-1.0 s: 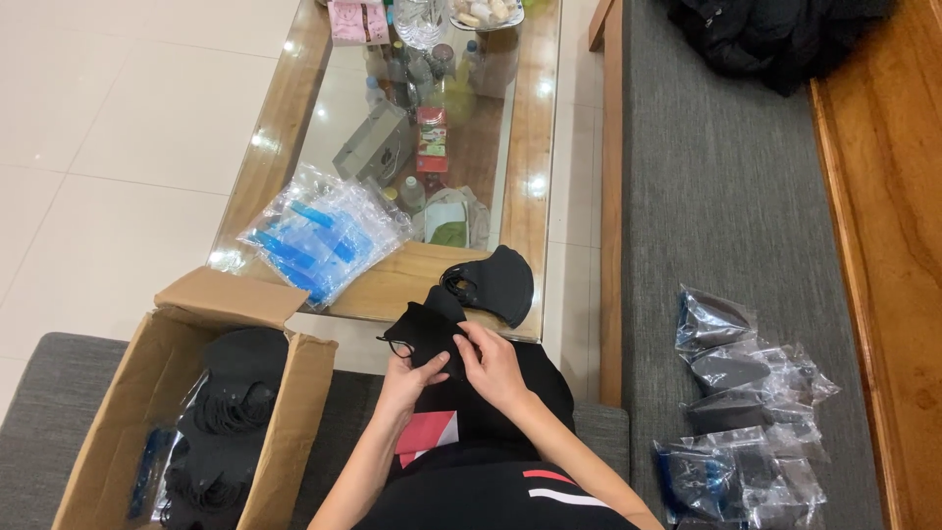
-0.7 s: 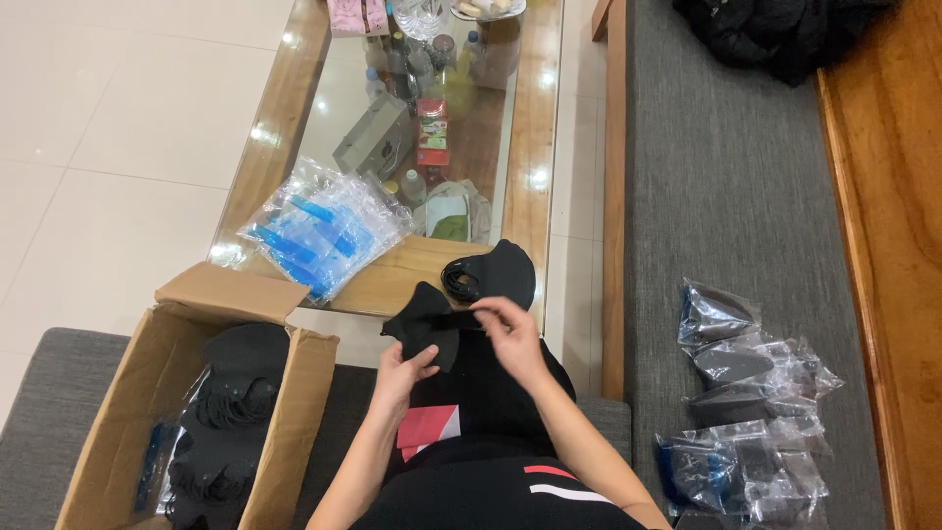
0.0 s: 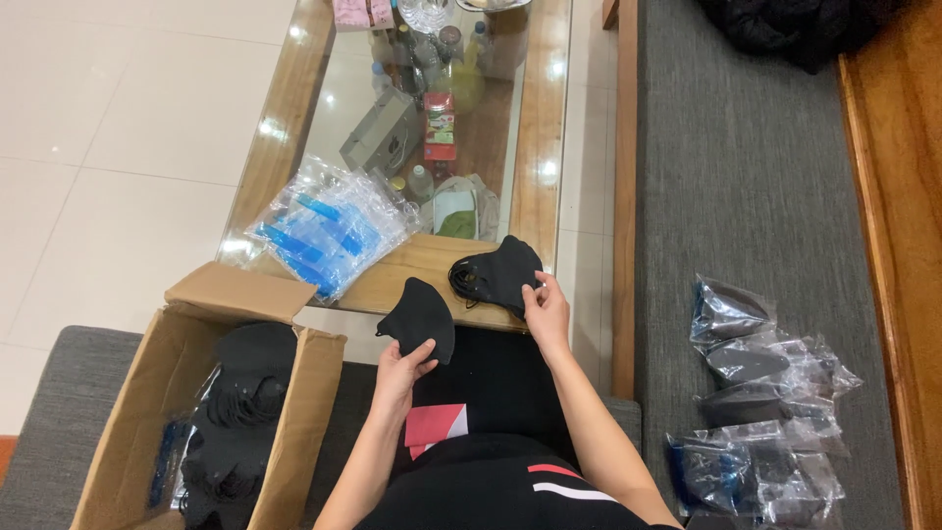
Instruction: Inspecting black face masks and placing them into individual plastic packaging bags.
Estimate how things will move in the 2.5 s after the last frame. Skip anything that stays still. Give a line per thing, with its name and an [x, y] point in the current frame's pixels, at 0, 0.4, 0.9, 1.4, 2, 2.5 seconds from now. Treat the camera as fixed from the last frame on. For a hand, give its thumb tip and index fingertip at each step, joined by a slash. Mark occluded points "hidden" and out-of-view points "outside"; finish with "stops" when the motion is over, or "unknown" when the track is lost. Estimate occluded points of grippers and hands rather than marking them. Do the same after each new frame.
small stack of black face masks: [419, 319] [418, 322] [419, 324] [420, 324] [422, 321] [449, 329]
left hand: [434, 341]/[418, 332] [431, 347]/[413, 337] [434, 347]/[416, 337] [435, 347]/[422, 337] [437, 343]/[429, 339] [459, 351]/[460, 345]
right hand: [528, 289]/[535, 278] [527, 288]/[534, 275] [527, 288]/[535, 271] [525, 289]/[535, 271] [523, 286]/[534, 270] [470, 323]/[471, 302]

